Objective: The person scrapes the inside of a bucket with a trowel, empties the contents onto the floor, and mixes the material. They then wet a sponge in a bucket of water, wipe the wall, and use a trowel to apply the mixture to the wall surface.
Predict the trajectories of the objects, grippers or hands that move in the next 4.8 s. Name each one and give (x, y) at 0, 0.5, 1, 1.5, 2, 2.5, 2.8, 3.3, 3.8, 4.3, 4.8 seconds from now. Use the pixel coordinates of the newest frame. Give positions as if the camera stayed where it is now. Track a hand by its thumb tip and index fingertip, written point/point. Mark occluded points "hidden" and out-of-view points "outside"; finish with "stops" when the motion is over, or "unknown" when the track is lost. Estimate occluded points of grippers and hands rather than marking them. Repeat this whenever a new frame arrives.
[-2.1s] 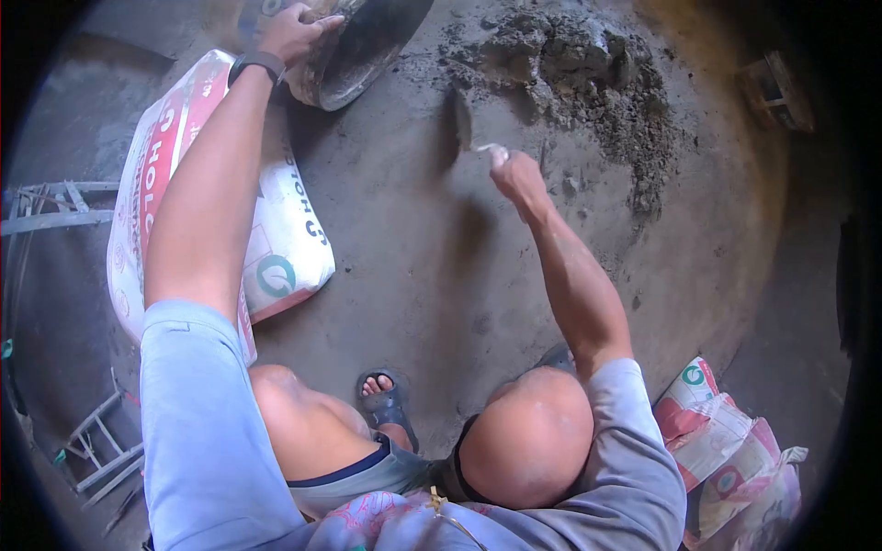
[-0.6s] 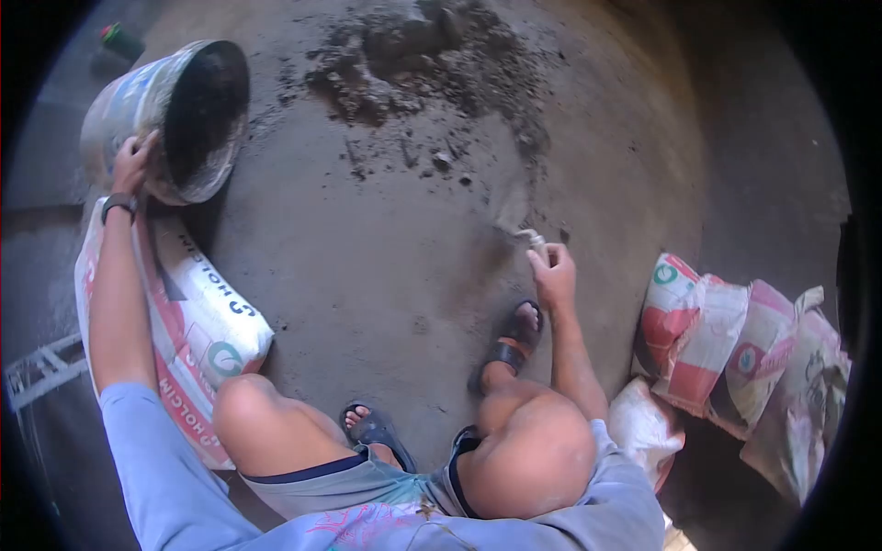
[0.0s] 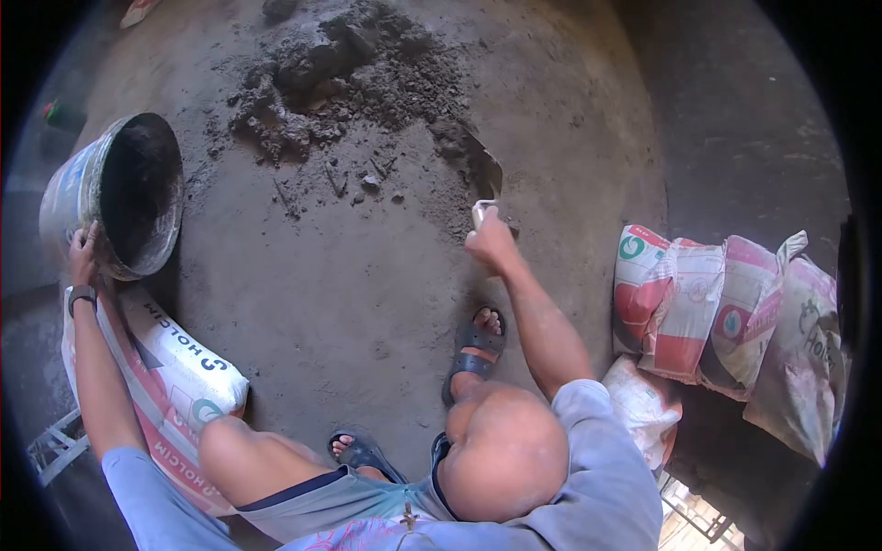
pointed steel trowel with wooden handle: (487, 182) (622, 164) (625, 129) (590, 74) (553, 51) (514, 34) (468, 85) (517, 127) (628, 159) (643, 156) (480, 14)
white cement-stained bucket with blue label: (116, 197) (120, 193) (124, 184) (117, 191) (117, 186) (116, 188) (112, 188) (102, 192) (90, 202) (118, 190) (113, 214)
left hand: (94, 224)/(96, 232) (95, 228)/(96, 232) (98, 221)/(97, 233) (101, 228)/(96, 236) (106, 218)/(103, 230) (110, 218)/(105, 230) (112, 215)/(104, 231) (114, 196)/(106, 214) (116, 182)/(90, 198) (104, 220)/(86, 220) (108, 258)/(84, 260)
right hand: (482, 236)/(491, 229) (591, 181)/(594, 188) (601, 151)/(607, 156) (570, 95)/(573, 94) (546, 84)/(551, 77) (514, 70)/(523, 58) (490, 127)/(492, 111) (517, 172)/(528, 160) (608, 216)/(617, 209) (622, 163)/(622, 166) (509, 43)/(504, 34)

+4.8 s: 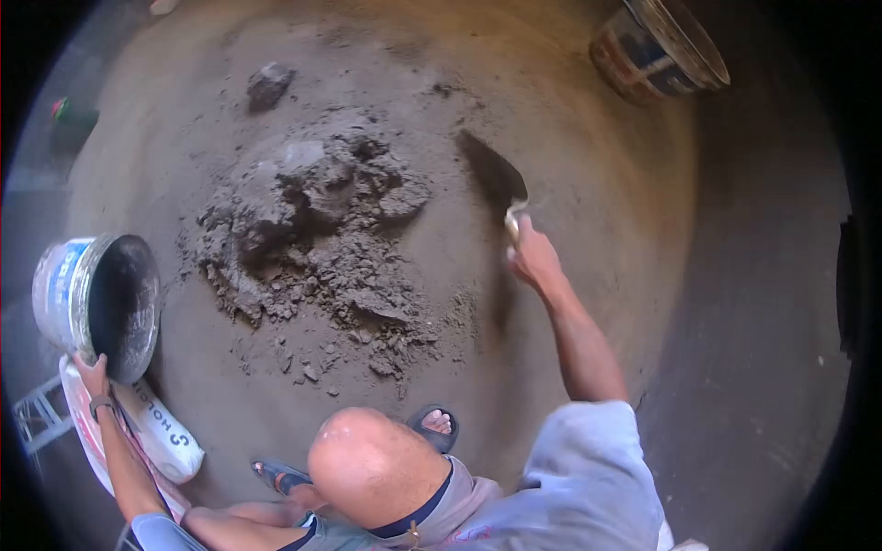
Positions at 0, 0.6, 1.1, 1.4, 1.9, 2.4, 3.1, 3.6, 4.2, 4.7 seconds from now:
pointed steel trowel with wooden handle: (503, 182) (476, 127) (441, 163) (532, 151) (488, 289) (529, 340) (563, 365) (565, 323) (585, 147) (566, 79)
left hand: (98, 354)/(79, 345) (99, 356)/(81, 346) (101, 353)/(82, 342) (98, 351)/(79, 339) (86, 322)/(70, 317) (85, 316)/(68, 313) (84, 314)/(66, 313) (83, 320)/(66, 316) (90, 341)/(78, 334) (96, 351)/(82, 344)
right hand: (519, 248)/(522, 225) (522, 163)/(517, 146) (488, 211)/(484, 197) (525, 204)/(538, 192) (462, 362)/(481, 348) (500, 392)/(508, 390) (513, 381)/(531, 380) (520, 374)/(533, 368) (566, 188)/(574, 184) (552, 125)/(562, 117)

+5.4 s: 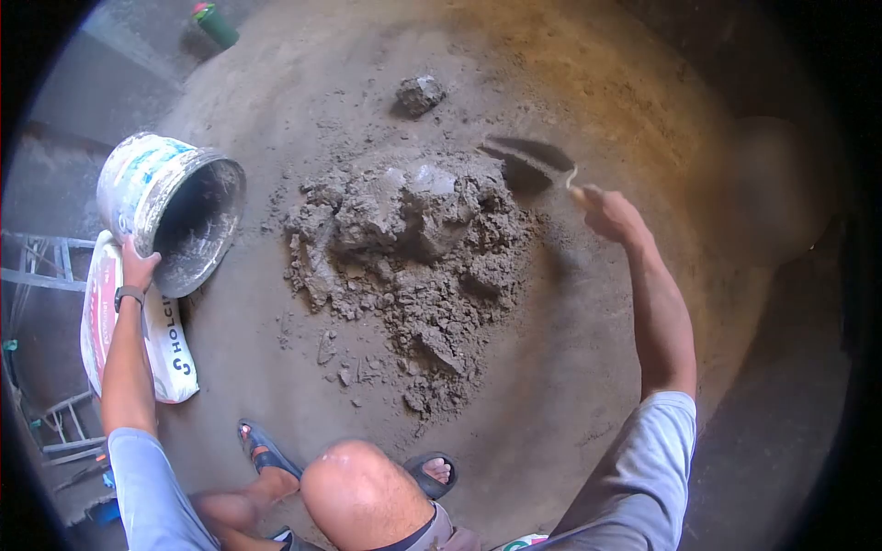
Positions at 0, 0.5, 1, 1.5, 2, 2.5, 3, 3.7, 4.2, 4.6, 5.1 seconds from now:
pointed steel trowel with wooden handle: (544, 157) (499, 152) (518, 240) (580, 336) (513, 369) (545, 450) outside outside outside outside outside
white cement-stained bucket with blue label: (172, 211) (167, 212) (164, 217) (161, 219) (152, 225) (150, 228) outside (638, 493) (632, 499) (633, 508) (633, 511)
left hand: (152, 254)/(135, 235) (152, 254)/(134, 232) (153, 241)/(137, 222) (149, 225)/(134, 208) (151, 226)/(138, 206) (103, 194)/(117, 190) unknown
right hand: (590, 200)/(587, 187) (551, 201)/(540, 182) (524, 308)/(530, 282) (538, 401)/(554, 394) (491, 422)/(510, 420) (486, 495)/(494, 489) outside outside outside outside outside

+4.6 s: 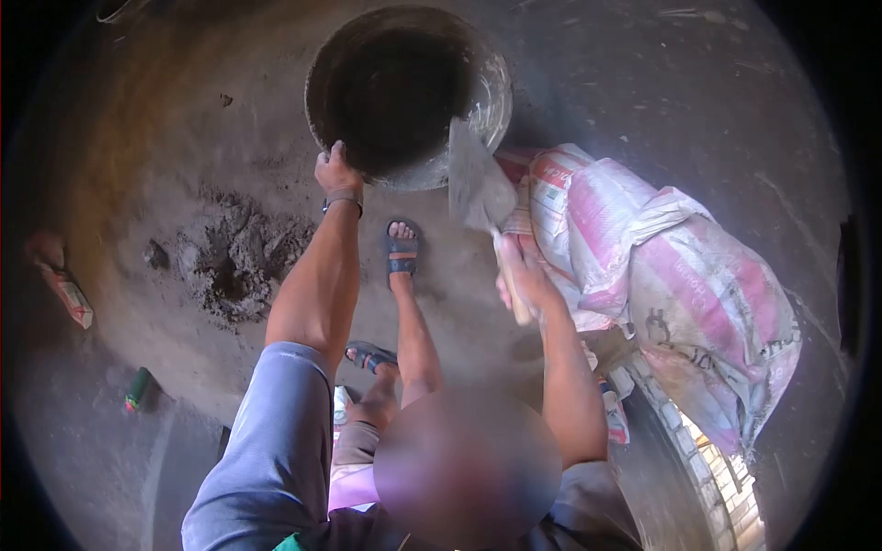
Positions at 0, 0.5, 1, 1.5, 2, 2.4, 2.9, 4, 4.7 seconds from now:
pointed steel trowel with wooden handle: (484, 197) (495, 154) (543, 286) (554, 169) (520, 140) hidden hidden hidden hidden
white cement-stained bucket with blue label: (408, 99) (417, 96) (417, 95) (419, 98) (493, 206) stops
left hand: (337, 141)/(341, 151) (340, 130)/(340, 142) (342, 128)/(339, 136) (364, 129)/(342, 149) (191, 340)/(174, 327) unknown
right hand: (503, 244)/(495, 265) (507, 252)/(519, 218) (521, 336)/(538, 316) (559, 244)/(571, 220) (502, 263)/(521, 239) (24, 254)/(58, 226) unknown

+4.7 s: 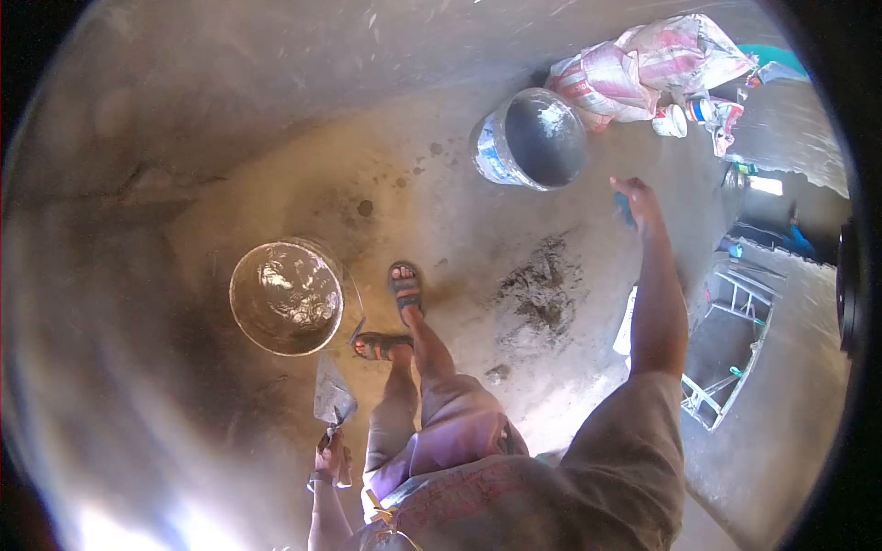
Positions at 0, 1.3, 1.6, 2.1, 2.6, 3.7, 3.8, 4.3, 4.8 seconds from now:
pointed steel trowel with wooden handle: (332, 402) (276, 419) (279, 409) (312, 373) (282, 429) hidden hidden hidden hidden
teal sponge: (624, 209) (301, 263) (485, 148) (427, 231) (300, 320) hidden hidden hidden hidden
left hand: (337, 429)/(341, 433) (275, 442)/(280, 451) (277, 428)/(282, 436) (308, 395)/(305, 400) (284, 440)/(284, 446) (365, 375)/(354, 382) (374, 372)/(362, 380) (383, 328)/(371, 341) (393, 198)/(375, 201)
right hand: (616, 183)/(621, 192) (268, 259)/(268, 233) (494, 121)/(496, 111) (463, 218)/(465, 196) (464, 350)/(464, 352) (554, 425)/(553, 427) (568, 421)/(567, 423) (564, 398)/(561, 395) (530, 412)/(528, 410)

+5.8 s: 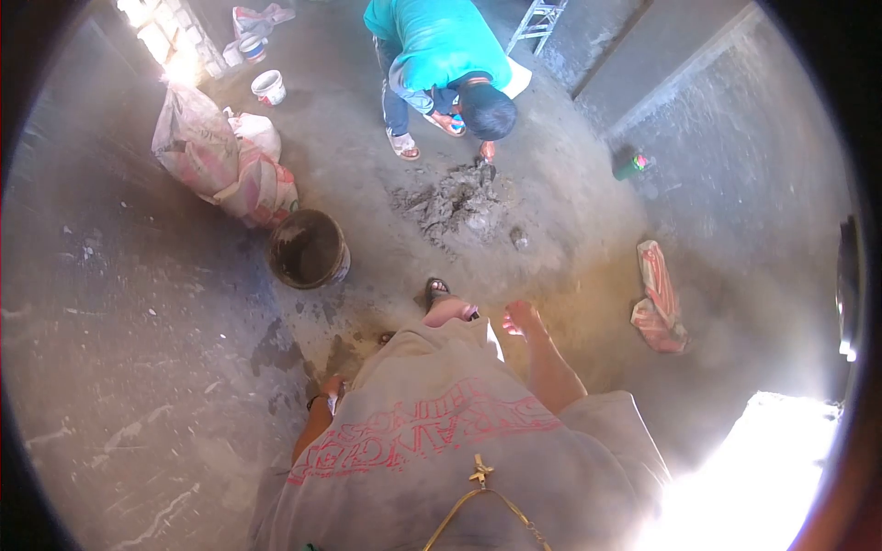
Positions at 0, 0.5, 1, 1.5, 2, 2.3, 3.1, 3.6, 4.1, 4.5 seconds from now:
pointed steel trowel with wooden handle: hidden (341, 359) (340, 349) (343, 355) (342, 354) (345, 356) (346, 353) (348, 340) (394, 353) (438, 392)
left hand: (347, 376)/(345, 380) (346, 372)/(346, 378) (338, 359)/(342, 368) (347, 367)/(347, 376) (348, 366)/(350, 374) (348, 370)/(347, 374) (352, 359)/(355, 366) (354, 347)/(357, 353) (398, 351)/(401, 353) (428, 385)/(432, 388)
right hand: (509, 306)/(504, 310) (500, 317)/(498, 320) (500, 319)/(497, 325) (498, 319)/(496, 321) (499, 321)/(497, 324) (501, 320)/(499, 322) (513, 309)/(511, 311) (523, 309)/(522, 315) (552, 244)/(550, 246) (522, 223)/(520, 225)

